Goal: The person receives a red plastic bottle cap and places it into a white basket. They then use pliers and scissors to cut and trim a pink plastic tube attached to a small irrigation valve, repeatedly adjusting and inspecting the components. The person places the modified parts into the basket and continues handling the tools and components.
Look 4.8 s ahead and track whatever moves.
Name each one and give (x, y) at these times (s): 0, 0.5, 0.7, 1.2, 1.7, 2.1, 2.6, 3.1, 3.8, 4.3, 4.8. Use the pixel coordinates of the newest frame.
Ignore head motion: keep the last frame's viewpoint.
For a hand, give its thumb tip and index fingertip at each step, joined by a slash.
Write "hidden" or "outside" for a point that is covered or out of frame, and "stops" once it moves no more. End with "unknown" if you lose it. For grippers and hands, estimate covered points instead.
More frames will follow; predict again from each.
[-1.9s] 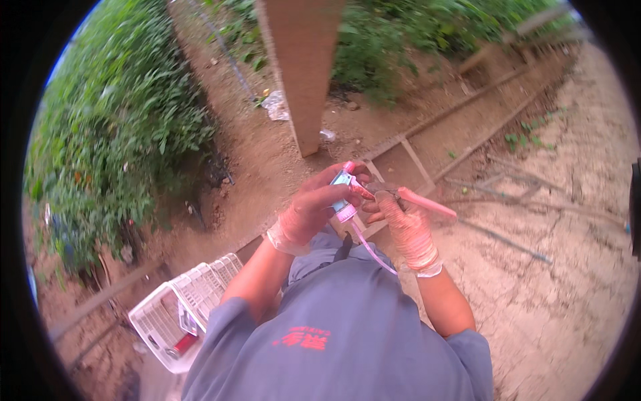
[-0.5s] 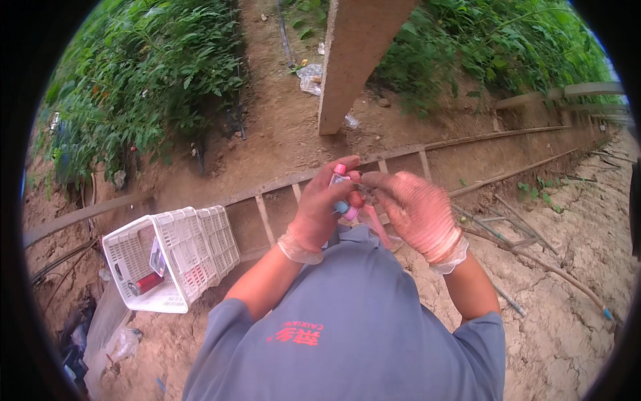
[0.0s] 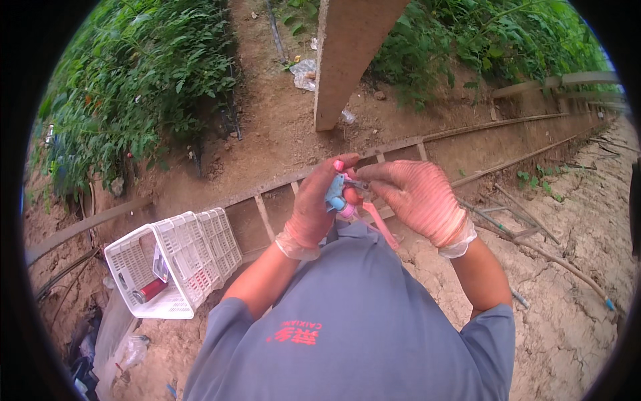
blue and pink sprayer head with tube: (339, 196) (338, 193) (338, 191) (322, 195) (305, 199) (314, 225) (298, 250) (218, 211) (180, 243) (186, 233) (191, 235)
pink-handled pliers: (368, 197) (359, 185) (357, 182) (382, 185) (370, 173) (399, 190) (337, 251) (255, 216) (171, 185) (181, 187) (187, 187)
small pink plastic trigger: (351, 180) (348, 177) (345, 178) (337, 180) (322, 184) (332, 209) (301, 236) (220, 195) (161, 208) (180, 217) (187, 218)
left hand: (332, 164)/(355, 161) (336, 160)/(355, 159) (335, 159)/(352, 160) (315, 162)/(338, 165) (286, 163)/(315, 170) (303, 188)/(327, 188) (281, 223)/(302, 212) (198, 182)/(229, 178) (160, 241)/(172, 222) (162, 241)/(179, 216) (164, 246)/(183, 214)
right hand: (379, 186)/(365, 175) (361, 194)/(368, 185) (367, 199)/(363, 179) (375, 192)/(378, 163) (372, 188)/(367, 175) (378, 178)/(357, 200) (298, 249)/(299, 236) (223, 206)/(232, 200) (161, 214)/(179, 219) (189, 222)/(191, 224) (192, 222)/(203, 223)

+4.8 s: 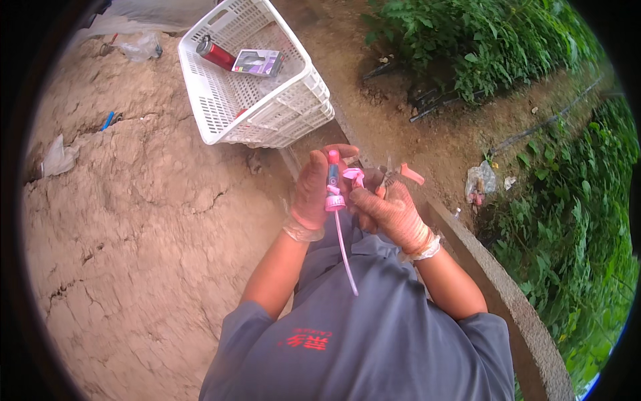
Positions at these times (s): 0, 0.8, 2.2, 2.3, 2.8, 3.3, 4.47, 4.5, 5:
blue and pink sprayer head with tube: (334, 186) (287, 206) (178, 149) (180, 147) (178, 140) (179, 132) (184, 96) (184, 96) (174, 105)
pink-handled pliers: (396, 175) (315, 169) (304, 63) (315, 64) (290, 94) (296, 92) (200, 79) (201, 80) (181, 112)
small pink plastic trigger: (354, 175) (290, 187) (296, 66) (306, 69) (285, 97) (291, 101) (274, 94) stops
left hand: (309, 151)/(353, 153) (265, 167)/(289, 169) (172, 134)/(191, 134) (174, 132)/(193, 132) (174, 125)/(192, 124) (176, 117)/(195, 117) (182, 76)/(206, 78) (182, 76)/(207, 78) (181, 109)/(199, 89)
right hand: (354, 195)/(352, 199) (286, 202)/(291, 199) (288, 67)/(297, 71) (298, 69)/(308, 73) (278, 96)/(283, 102) (283, 99)/(290, 103) (191, 89)/(199, 82) (193, 90)/(201, 80) (194, 103)/(184, 102)

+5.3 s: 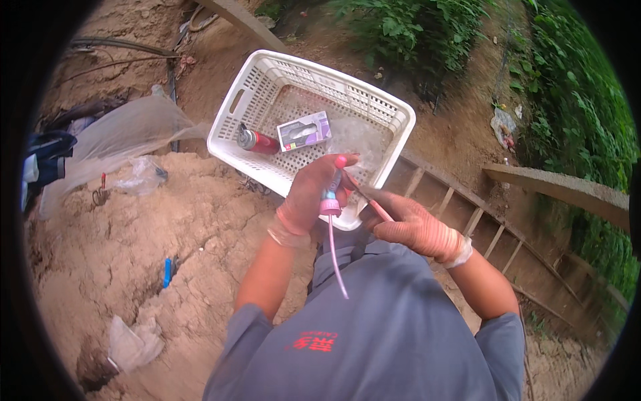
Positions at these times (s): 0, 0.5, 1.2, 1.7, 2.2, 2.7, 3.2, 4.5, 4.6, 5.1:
blue and pink sprayer head with tube: (330, 194) (297, 178) (289, 175) (292, 169) (292, 168) (296, 170) (303, 173) (315, 161) stops
pink-handled pliers: (369, 202) (327, 179) (307, 177) (321, 186) (324, 181) (324, 179) (319, 167) (335, 155) (336, 155) (326, 158)
left hand: (338, 167)/(354, 164) (296, 142)/(315, 150) (283, 142)/(300, 143) (273, 137)/(300, 136) (270, 131)/(307, 132) (276, 137)/(306, 133) (300, 134)/(319, 140) (315, 123)/(332, 134) (316, 123)/(332, 130) (313, 122)/(325, 116)
right hand: (379, 229)/(361, 195) (339, 194)/(340, 161) (316, 187)/(321, 160) (320, 197)/(330, 158) (332, 196)/(338, 155) (333, 191)/(341, 153) (339, 174)/(341, 152) (353, 164)/(355, 132) (354, 162)/(355, 133) (344, 174)/(343, 144)

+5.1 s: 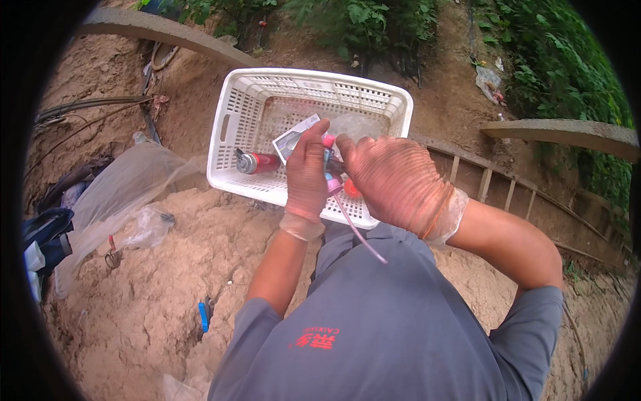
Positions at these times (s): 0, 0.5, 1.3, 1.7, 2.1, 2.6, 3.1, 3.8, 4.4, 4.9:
blue and pink sprayer head with tube: (330, 173) (327, 169) (327, 170) (335, 175) (353, 189) (373, 185) (361, 186) (336, 204) (290, 209) (255, 185)
pink-handled pliers: (342, 167) (350, 169) (372, 146) (360, 166) (349, 183) (373, 178) (363, 178) (370, 164) (341, 175) (255, 147)
left hand: (317, 134)/(325, 123) (313, 131)/(328, 124) (309, 138)/(330, 133) (325, 142)/(338, 137) (343, 149)/(356, 149) (365, 165)/(365, 153) (358, 176)/(358, 153) (323, 182)/(336, 178) (270, 200)/(280, 185) (245, 171)/(256, 165)
right hand: (364, 179)/(354, 149) (364, 183)/(358, 145) (375, 165)/(365, 135) (348, 169)/(348, 160) (356, 184)/(358, 172) (368, 180)/(362, 169) (359, 180)/(354, 170) (350, 155)/(350, 150) (319, 166)/(321, 165) (238, 144)/(249, 130)

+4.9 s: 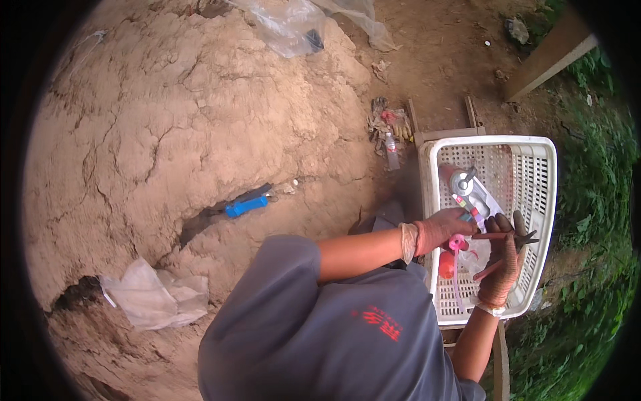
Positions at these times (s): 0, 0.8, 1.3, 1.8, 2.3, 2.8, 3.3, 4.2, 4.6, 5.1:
blue and pink sprayer head with tube: (460, 235) (447, 222) (430, 228) (397, 215) (395, 218) (394, 222) (385, 210) (397, 213) stops
pink-handled pliers: (504, 246) (484, 219) (480, 216) (434, 232) (428, 237) (426, 235) (427, 232) (426, 226) stops
left hand: (477, 229)/(477, 224) (455, 212)/(459, 209) (440, 212)/(449, 207) (393, 183)/(417, 190) (401, 190)/(415, 190) (408, 197)/(415, 194) (389, 174)/(411, 188) (406, 183)/(416, 190) (403, 176)/(413, 182) (400, 176)/(413, 181)
right hand: (511, 235)/(514, 214) (480, 259)/(464, 197) (492, 231)/(464, 192) (436, 251)/(452, 228) (431, 252)/(446, 231) (430, 249)/(443, 232) (431, 248)/(448, 227) (429, 242)/(443, 215) (421, 239)/(438, 216) (420, 240)/(438, 216)

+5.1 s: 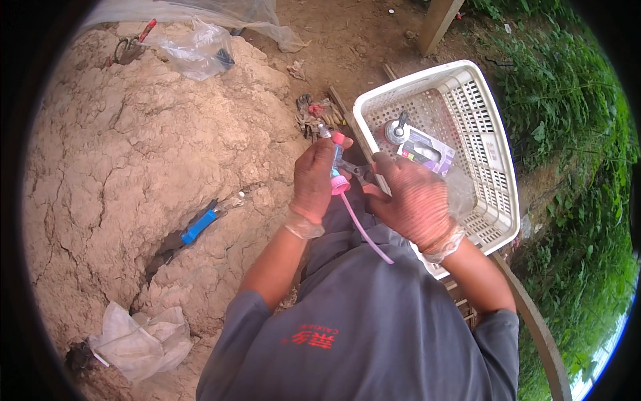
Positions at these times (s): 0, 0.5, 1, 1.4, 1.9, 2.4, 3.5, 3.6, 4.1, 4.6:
blue and pink sprayer head with tube: (337, 172) (341, 169) (332, 166) (330, 166) (337, 174) (338, 170) (332, 165) (324, 163) (331, 169) (329, 173)
pink-handled pliers: (367, 175) (370, 171) (358, 170) (354, 171) (370, 178) (366, 171) (359, 161) (359, 167) (366, 176) (364, 182)
left hand: (326, 138)/(343, 141) (336, 133)/(349, 138) (323, 131)/(340, 133) (309, 133)/(337, 134) (327, 136)/(347, 141) (332, 132)/(346, 135) (324, 125)/(343, 132) (314, 127)/(341, 135) (321, 132)/(344, 136) (319, 138)/(336, 134)
right hand: (371, 192)/(378, 161) (378, 186)/(386, 151) (366, 187)/(372, 158) (356, 188)/(365, 157) (379, 193)/(386, 155) (381, 186)/(389, 156) (383, 174)/(385, 151) (374, 182)/(378, 153) (381, 190)/(388, 165) (375, 197)/(385, 191)

